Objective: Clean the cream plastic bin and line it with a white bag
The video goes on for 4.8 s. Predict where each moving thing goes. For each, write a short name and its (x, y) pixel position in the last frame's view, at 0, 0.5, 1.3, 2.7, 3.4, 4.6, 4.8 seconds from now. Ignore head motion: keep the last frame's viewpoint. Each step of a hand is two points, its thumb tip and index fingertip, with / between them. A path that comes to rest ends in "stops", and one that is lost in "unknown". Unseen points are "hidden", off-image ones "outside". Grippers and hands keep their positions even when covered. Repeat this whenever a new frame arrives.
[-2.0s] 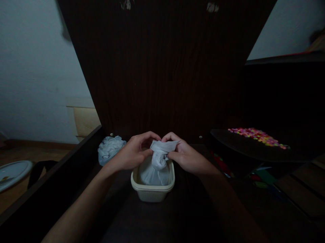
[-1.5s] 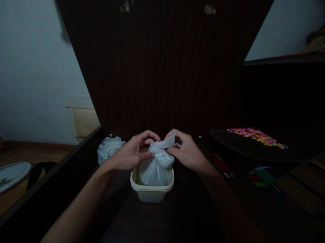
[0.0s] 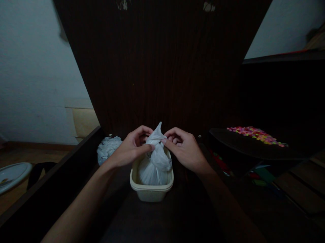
knotted white trash bag: (156, 161) (155, 162) (155, 163) (155, 167) stops
left hand: (157, 148)/(155, 135) (156, 138)/(152, 131) (151, 144)/(153, 132) (151, 146)/(163, 145) (162, 149)/(164, 149) (160, 148)/(161, 146) (161, 149)/(160, 151)
right hand: (163, 141)/(164, 140) (155, 151)/(159, 145) (166, 148)/(155, 149) (162, 147)/(156, 148) (164, 141)/(158, 139) (167, 149)/(152, 139) (166, 145)/(156, 143)

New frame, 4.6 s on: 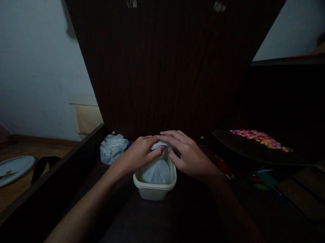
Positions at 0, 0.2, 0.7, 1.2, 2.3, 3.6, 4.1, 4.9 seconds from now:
knotted white trash bag: (157, 167) (157, 167) (160, 167) (160, 167) (161, 165) (161, 166) (161, 164) (155, 156)
left hand: (163, 147)/(165, 146) (165, 148)/(163, 150) (164, 154)/(163, 156) (161, 156)/(159, 159) (160, 158)/(159, 156) (166, 153)/(167, 129) (166, 152)/(170, 139) (162, 133)/(161, 138)
right hand: (170, 149)/(156, 138) (170, 145)/(160, 143) (172, 142)/(166, 145) (176, 139)/(172, 144) (176, 135)/(176, 133) (170, 138)/(168, 138) (179, 131)/(179, 132) (185, 138)/(185, 140)

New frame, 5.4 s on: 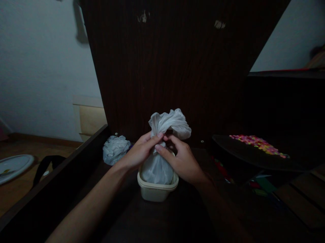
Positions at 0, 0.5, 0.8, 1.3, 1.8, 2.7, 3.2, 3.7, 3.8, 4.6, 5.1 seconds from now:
left hand: (165, 133)/(165, 139) (163, 132)/(161, 140) (157, 126)/(157, 132) (164, 135)/(163, 138) (159, 129)/(158, 134) (158, 129)/(157, 131) (161, 130)/(160, 133) (158, 127)/(158, 131) (159, 129)/(160, 133) (163, 133)/(163, 136) (155, 127)/(155, 132)
right hand: (157, 147)/(157, 140) (157, 150)/(155, 154) (159, 148)/(156, 152) (160, 150)/(162, 154) (163, 156)/(165, 162) (157, 155)/(156, 149) (157, 158)/(159, 153) (157, 155)/(156, 148) (158, 156)/(156, 151) (162, 158)/(157, 155) (166, 160)/(157, 146)

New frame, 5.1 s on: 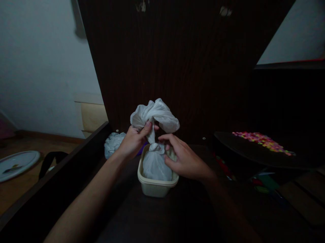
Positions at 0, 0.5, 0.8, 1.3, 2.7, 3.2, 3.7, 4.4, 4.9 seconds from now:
knotted white trash bag: (155, 153) (156, 154) (157, 155) (159, 156) (164, 154) stops
left hand: (155, 123)/(155, 128) (155, 122)/(155, 128) (158, 125)/(155, 130) (167, 129)/(161, 129) (166, 149)/(166, 150) (168, 143)/(169, 146) (168, 144)/(169, 140) (170, 147)/(171, 144) (172, 148)/(173, 145)
right hand: (166, 156)/(157, 142) (167, 143)/(163, 144) (169, 144)/(168, 139) (164, 146)/(162, 141) (187, 114)/(188, 118) (168, 138)/(169, 143) (173, 126)/(175, 135) (173, 122)/(173, 128) (176, 116)/(175, 120)

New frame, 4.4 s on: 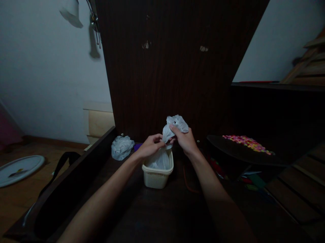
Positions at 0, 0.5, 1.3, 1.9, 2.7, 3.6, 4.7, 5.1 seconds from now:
knotted white trash bag: (164, 150) (163, 149) (168, 128) (175, 120) (168, 141) (165, 142) (162, 143) (163, 142)
cream plastic bin: (158, 172) (158, 172) (158, 172) (158, 172) (158, 161) (159, 165) stops
left hand: (167, 145)/(168, 143) (169, 145)/(170, 144) (169, 135)/(167, 125) (155, 135)/(155, 130) (139, 165)/(149, 146) (152, 189)/(151, 155) stops
right hand: (169, 125)/(169, 130) (171, 121)/(171, 123) (183, 92)/(182, 94) (185, 97)/(184, 99) (172, 140)/(171, 136) (166, 153)/(165, 150) (161, 147)/(165, 146) (166, 144)/(169, 144)

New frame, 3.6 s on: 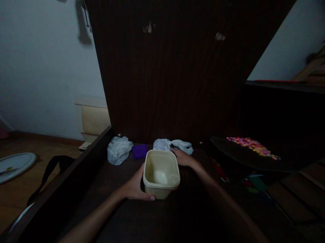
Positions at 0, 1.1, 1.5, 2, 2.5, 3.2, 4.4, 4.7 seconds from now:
purple cleaning cloth: (140, 151) (140, 151) (140, 151) (140, 151) (140, 151) (145, 149) (141, 145) (150, 138)
left hand: (153, 202)/(151, 160) (153, 203)/(152, 160) (154, 203)/(152, 160) (155, 200)/(151, 163) (142, 195)/(150, 165) (144, 151)/(143, 147) (145, 141)/(142, 142) (152, 133)/(152, 130)
right hand: (167, 157)/(166, 153) (162, 149)/(165, 148) (168, 147)/(170, 146) (187, 162)/(184, 159) (187, 179)/(186, 169) (188, 177)/(186, 168) (179, 157)/(177, 148) (170, 145)/(168, 138)

